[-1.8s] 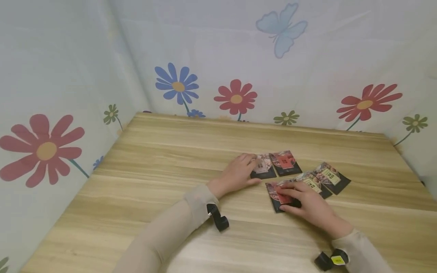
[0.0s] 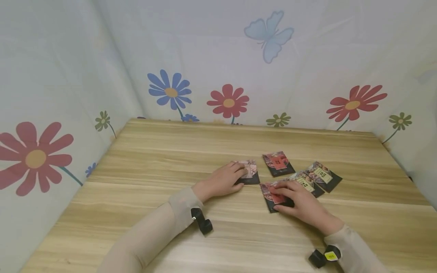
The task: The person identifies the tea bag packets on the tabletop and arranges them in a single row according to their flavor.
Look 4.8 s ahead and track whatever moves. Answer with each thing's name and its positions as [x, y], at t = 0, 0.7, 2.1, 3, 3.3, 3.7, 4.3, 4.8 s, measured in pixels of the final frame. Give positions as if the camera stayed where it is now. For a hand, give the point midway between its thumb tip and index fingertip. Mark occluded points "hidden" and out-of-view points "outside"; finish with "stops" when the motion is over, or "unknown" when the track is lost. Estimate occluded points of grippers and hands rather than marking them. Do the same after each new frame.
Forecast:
pale pink and black tea packet: [246, 172] [240, 175] [230, 184] [225, 188] [223, 191] stops
red and black tea packet: [277, 196] [277, 196] [277, 196] [277, 196] [277, 196] [275, 196] [270, 194] [261, 192]
left hand: [241, 176] [236, 180] [226, 189] [220, 194] [218, 196] stops
right hand: [267, 197] [267, 198] [268, 197] [267, 197] [267, 197] [265, 196] [259, 193] [250, 192]

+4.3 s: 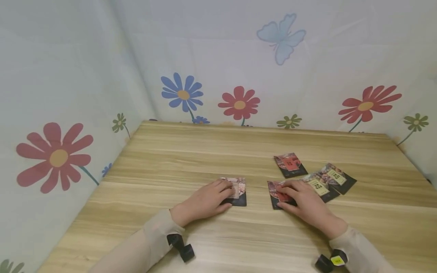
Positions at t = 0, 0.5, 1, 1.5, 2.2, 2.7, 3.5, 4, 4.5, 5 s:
red and black tea packet: [283, 195] [274, 193] [269, 192] [263, 192] [259, 192] stops
right hand: [271, 194] [262, 193] [257, 192] [251, 192] [247, 191] [254, 181] [279, 170] [281, 170] [280, 171] [278, 174]

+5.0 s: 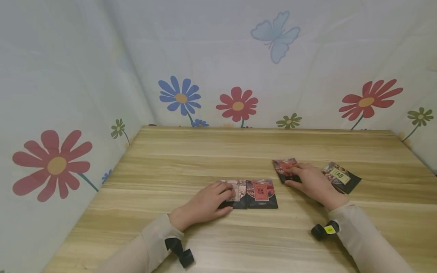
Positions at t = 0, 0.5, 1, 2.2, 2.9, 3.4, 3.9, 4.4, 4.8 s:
red and black tea packet: [288, 171] [287, 173] [287, 178] [288, 189] [290, 193] stops
right hand: [279, 175] [278, 177] [277, 182] [277, 193] [279, 198] [281, 197] [293, 188] [305, 185] [307, 187]

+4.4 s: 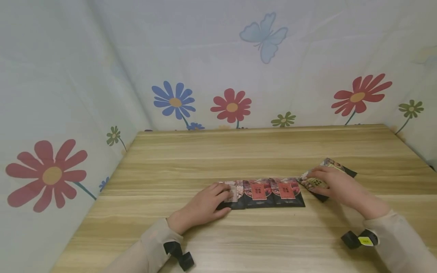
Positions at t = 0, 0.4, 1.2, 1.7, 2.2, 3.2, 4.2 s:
right hand: [301, 182] [304, 185] [302, 188] [300, 189] [299, 188] [318, 171] [320, 174]

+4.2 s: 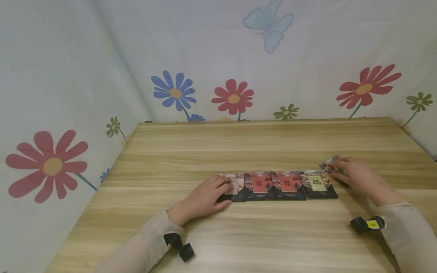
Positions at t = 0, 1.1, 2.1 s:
yellow and black tea packet: [339, 170] [345, 182] [345, 183]
right hand: [323, 169] [327, 176] [327, 175]

